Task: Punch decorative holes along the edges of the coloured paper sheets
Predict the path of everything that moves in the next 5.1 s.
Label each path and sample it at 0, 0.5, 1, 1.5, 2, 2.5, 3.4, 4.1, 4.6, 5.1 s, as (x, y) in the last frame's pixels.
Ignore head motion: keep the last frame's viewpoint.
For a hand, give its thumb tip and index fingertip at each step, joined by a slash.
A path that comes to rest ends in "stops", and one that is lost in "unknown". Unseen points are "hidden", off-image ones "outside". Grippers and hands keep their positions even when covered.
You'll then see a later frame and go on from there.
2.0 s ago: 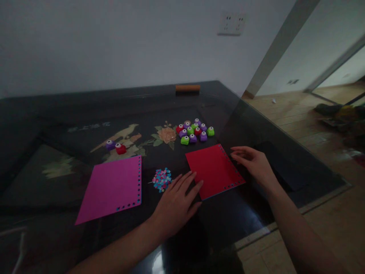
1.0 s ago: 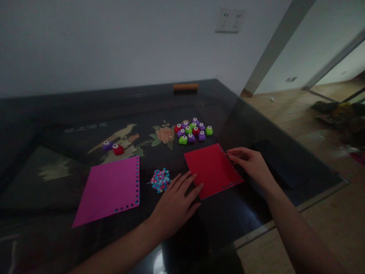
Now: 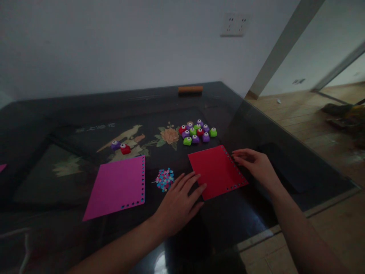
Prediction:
pink paper sheet with punched edges: (119, 186) (119, 186) (119, 186) (119, 186) (119, 186) (120, 184) (119, 184) (107, 178) (132, 155) (147, 161)
left hand: (199, 201)/(207, 187) (183, 189)/(200, 183) (92, 163)/(99, 158) (101, 167)/(108, 163) (109, 171)/(112, 163) (115, 180)/(113, 163) (111, 175)/(111, 163) (91, 163)/(88, 157) (121, 173)/(125, 181) (134, 180)/(137, 194)
right hand: (234, 158)/(233, 154) (234, 157)/(233, 155) (237, 156)/(236, 153) (240, 149)/(239, 146) (150, 163)/(149, 156) (139, 170)/(141, 156) (144, 159)/(139, 156) (127, 175)/(135, 176) (148, 160)/(152, 163) (160, 177)/(160, 174)

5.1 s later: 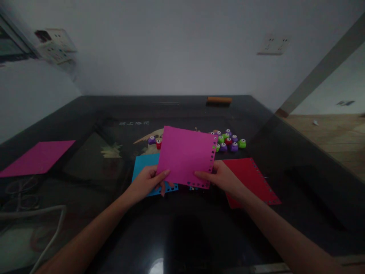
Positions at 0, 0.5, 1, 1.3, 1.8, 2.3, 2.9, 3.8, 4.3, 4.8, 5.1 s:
pink paper sheet with punched edges: (186, 158) (199, 155) (201, 152) (202, 151) (200, 153) (202, 150) (216, 141) (217, 140) (215, 139) (212, 141) (208, 144)
purple craft punch: (152, 140) (152, 140) (152, 140) (151, 140) (147, 138) (152, 135) (176, 161) (187, 168) (188, 167) (189, 170) (190, 171)
left hand: (174, 171)/(172, 185) (161, 162)/(165, 171) (148, 142)/(147, 136) (154, 144)/(153, 138) (152, 141)/(150, 137) (157, 140)/(155, 133) (182, 166)/(181, 157) (189, 171)/(189, 164) (190, 172)/(188, 165) (192, 174)/(191, 165) (193, 174)/(192, 165)
right hand: (195, 174)/(193, 172) (202, 170)/(199, 168) (205, 167)/(202, 165) (206, 166)/(203, 164) (204, 167)/(201, 166) (205, 165)/(202, 164) (212, 159)/(212, 166) (210, 163)/(208, 162) (209, 164)/(207, 164) (207, 165)/(206, 167) (206, 167)/(205, 169)

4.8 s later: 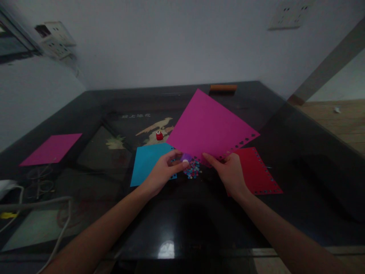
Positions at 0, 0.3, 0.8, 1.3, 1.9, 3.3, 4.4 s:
pink paper sheet with punched edges: (209, 129) (205, 132) (204, 135) stops
right hand: (204, 154)/(204, 156) (203, 156)/(202, 158) (202, 157)/(202, 156) (201, 158)/(203, 149) (201, 158)/(202, 146) stops

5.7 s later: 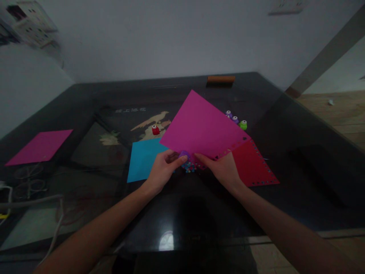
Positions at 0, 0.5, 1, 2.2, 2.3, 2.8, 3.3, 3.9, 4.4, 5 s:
pink paper sheet with punched edges: (202, 129) (201, 129) (204, 128) (209, 122) (210, 121) (210, 121) (212, 120) (268, 114) (273, 130) (274, 131)
purple craft punch: (185, 155) (185, 156) (187, 156) (179, 162) (180, 161) (181, 157) (181, 156) (182, 155) (187, 150) (199, 127)
left hand: (188, 156)/(187, 154) (189, 156)/(188, 155) (190, 159)/(190, 154) (185, 171)/(192, 158) (185, 169)/(193, 157) (187, 162)/(188, 151) (185, 162)/(189, 152) (187, 161)/(186, 152) (191, 155)/(191, 146) (202, 130)/(204, 124)
right hand: (197, 153)/(199, 141) (197, 152)/(199, 141) (199, 150)/(203, 138) (202, 147)/(205, 138) (202, 147)/(205, 138) (203, 146)/(206, 136) (209, 140)/(208, 139) (273, 128)/(277, 119) (280, 139)/(280, 135) (285, 140)/(281, 136)

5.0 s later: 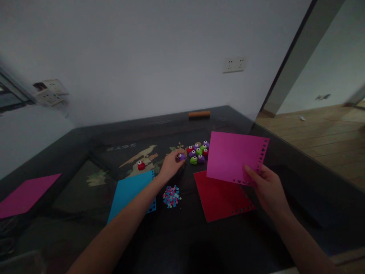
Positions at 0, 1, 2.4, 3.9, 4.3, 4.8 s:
pink paper sheet with punched edges: (236, 158) (219, 168) (223, 188) (221, 191) stops
left hand: (183, 160)/(185, 155) (197, 172)/(200, 172) (202, 202)/(199, 185) (202, 208)/(202, 187) (215, 221)/(220, 207) (214, 217)/(220, 210)
right hand: (244, 166)/(243, 161) (232, 174)/(231, 167) (233, 179)/(234, 172) stops

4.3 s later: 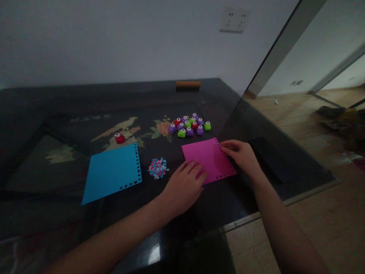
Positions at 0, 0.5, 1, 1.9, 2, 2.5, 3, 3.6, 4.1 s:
blue paper sheet with punched edges: (113, 171) (113, 171) (113, 171) (113, 171) (113, 171) (120, 169) (119, 169) (113, 166) (107, 159)
left hand: (202, 187)/(207, 175) (201, 184)/(207, 178) (198, 178)/(203, 169) (92, 152)/(97, 148) (93, 153)/(98, 149) (104, 161)/(101, 150) (105, 165)/(100, 154) (94, 155)/(88, 152) (84, 149)/(84, 148)
right hand: (222, 148)/(220, 145) (222, 148)/(220, 145) (222, 148)/(221, 145) (196, 138)/(196, 132) (172, 138)/(171, 133) (137, 151)/(138, 143) (135, 154)/(135, 146) (132, 147)/(131, 139) (125, 147)/(129, 146)

